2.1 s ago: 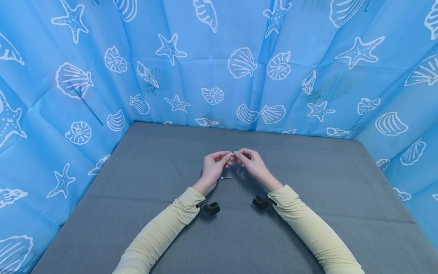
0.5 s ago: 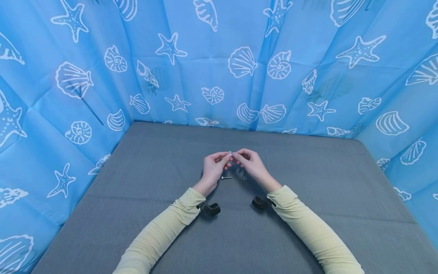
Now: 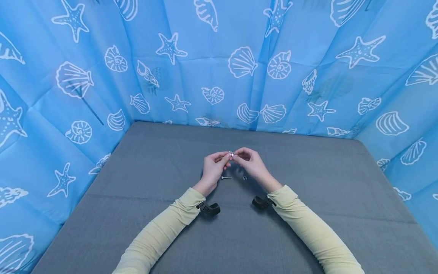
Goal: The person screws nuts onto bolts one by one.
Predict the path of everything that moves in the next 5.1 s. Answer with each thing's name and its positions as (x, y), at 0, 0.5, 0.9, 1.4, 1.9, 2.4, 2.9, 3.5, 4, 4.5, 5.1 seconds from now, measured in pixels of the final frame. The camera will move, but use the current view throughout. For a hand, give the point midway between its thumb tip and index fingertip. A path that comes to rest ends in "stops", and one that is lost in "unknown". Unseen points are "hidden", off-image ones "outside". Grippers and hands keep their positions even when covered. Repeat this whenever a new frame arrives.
right hand: (237, 155) (236, 155) (236, 155) (236, 155) (236, 155) (235, 155) (235, 156) (237, 158) (241, 157) (241, 157) (248, 160)

